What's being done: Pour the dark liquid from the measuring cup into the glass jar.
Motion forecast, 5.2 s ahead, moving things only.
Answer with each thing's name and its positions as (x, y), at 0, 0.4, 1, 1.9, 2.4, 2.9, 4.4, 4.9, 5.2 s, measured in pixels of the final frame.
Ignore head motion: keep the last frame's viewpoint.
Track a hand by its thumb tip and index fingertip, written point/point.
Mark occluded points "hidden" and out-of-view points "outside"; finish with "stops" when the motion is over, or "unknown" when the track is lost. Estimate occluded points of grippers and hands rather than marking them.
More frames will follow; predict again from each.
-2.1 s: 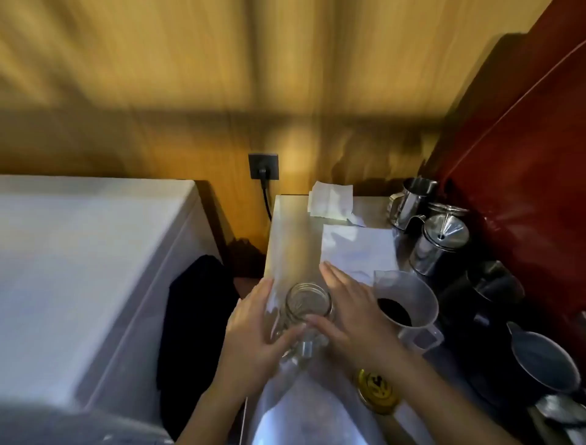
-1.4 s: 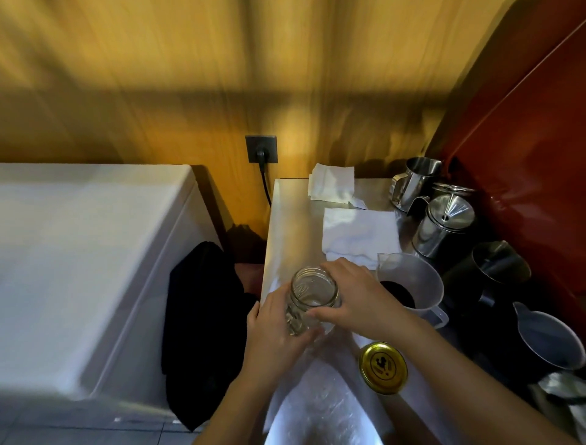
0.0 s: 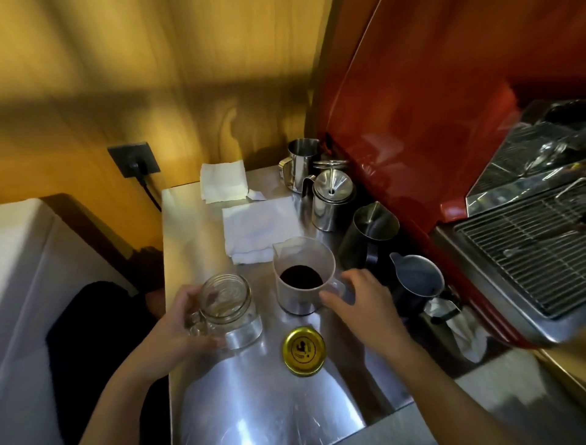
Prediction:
clear plastic measuring cup: (304, 274) (297, 278) (279, 253) (255, 254) (232, 247) (219, 249) (203, 261) stops
left hand: (227, 351)/(217, 296) (234, 349)/(216, 293) (223, 339)/(205, 329) (209, 319)/(218, 326) (207, 319)/(218, 317) stops
right hand: (322, 291)/(336, 276) (318, 282)/(326, 289) (313, 238)/(309, 241) (269, 213)/(289, 220) (226, 214)/(258, 215) (208, 230)/(243, 220) (191, 262)/(218, 245) (189, 265)/(218, 248) (188, 269)/(209, 249)

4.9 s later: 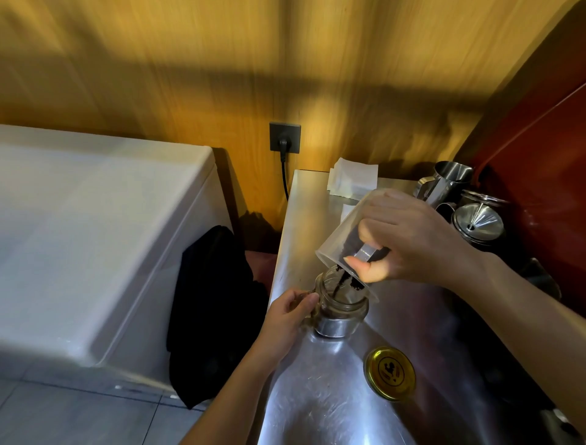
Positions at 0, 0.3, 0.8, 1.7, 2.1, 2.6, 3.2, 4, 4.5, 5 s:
right hand: (346, 245)/(373, 241) (342, 249)/(364, 238) (343, 249)/(372, 244) (344, 249)/(375, 248) (345, 250)/(378, 252) (347, 250)/(378, 252) (350, 251)/(381, 256) (348, 262)/(383, 259) (348, 269)/(378, 262) (345, 275)/(369, 265)

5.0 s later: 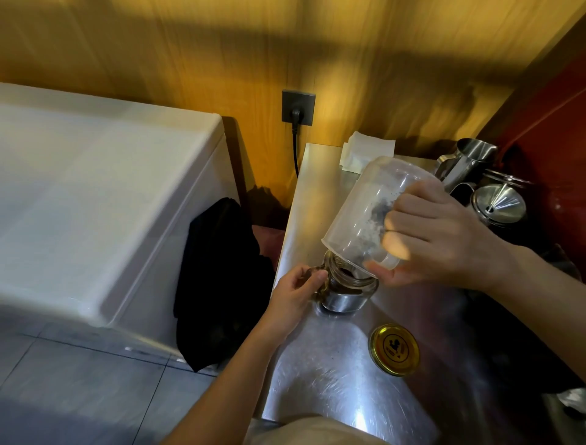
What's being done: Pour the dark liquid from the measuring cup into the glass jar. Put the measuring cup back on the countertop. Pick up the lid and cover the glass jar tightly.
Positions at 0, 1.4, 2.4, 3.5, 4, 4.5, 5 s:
clear plastic measuring cup: (378, 217) (376, 229) (418, 236) (434, 279) stops
gold metal jar lid: (395, 350) (395, 350) (395, 350) (395, 350) (395, 350) (396, 351) (392, 276)
right hand: (359, 248)/(386, 238) (368, 261)/(395, 256) (442, 231)/(450, 252) (471, 286)/(459, 287) (394, 356)/(417, 333) (377, 367)/(396, 328) (373, 298)/(394, 255)

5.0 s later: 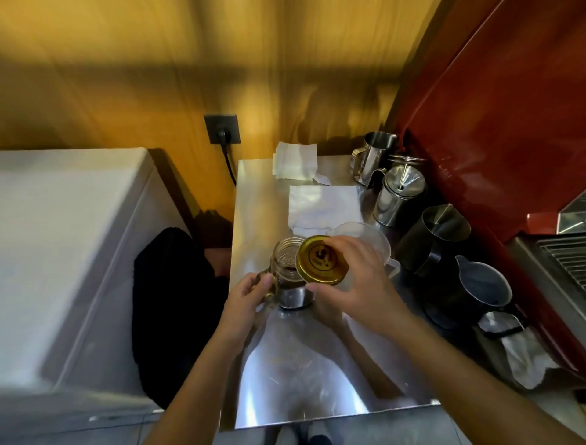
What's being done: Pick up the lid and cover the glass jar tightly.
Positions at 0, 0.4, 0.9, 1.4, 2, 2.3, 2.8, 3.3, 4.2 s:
gold metal jar lid: (321, 261) (299, 253) (297, 253) (299, 254) (298, 256) stops
left hand: (270, 275)/(278, 278) (294, 295)/(270, 257) (313, 289)/(297, 247) (309, 286)/(291, 245) (308, 292)/(292, 247) (309, 291)/(293, 240) (309, 293)/(293, 245) stops
right hand: (308, 284)/(320, 242) (287, 276)/(294, 235) (285, 278)/(287, 231) (298, 275)/(282, 233) (305, 276)/(272, 243) (301, 278)/(267, 239) (299, 282)/(274, 242) (280, 274)/(281, 227) (290, 280)/(272, 237)

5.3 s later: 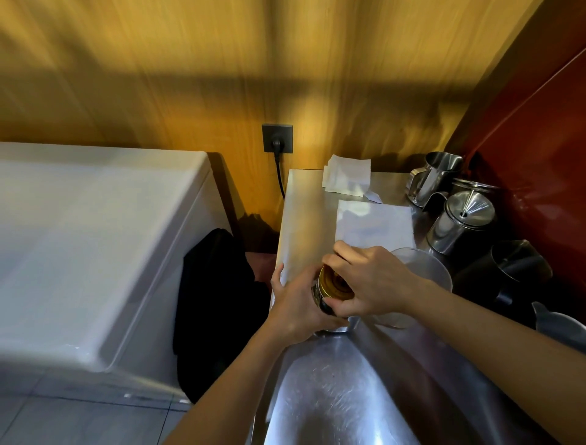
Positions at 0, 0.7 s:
right hand: (325, 301)/(331, 268) (319, 293)/(320, 245)

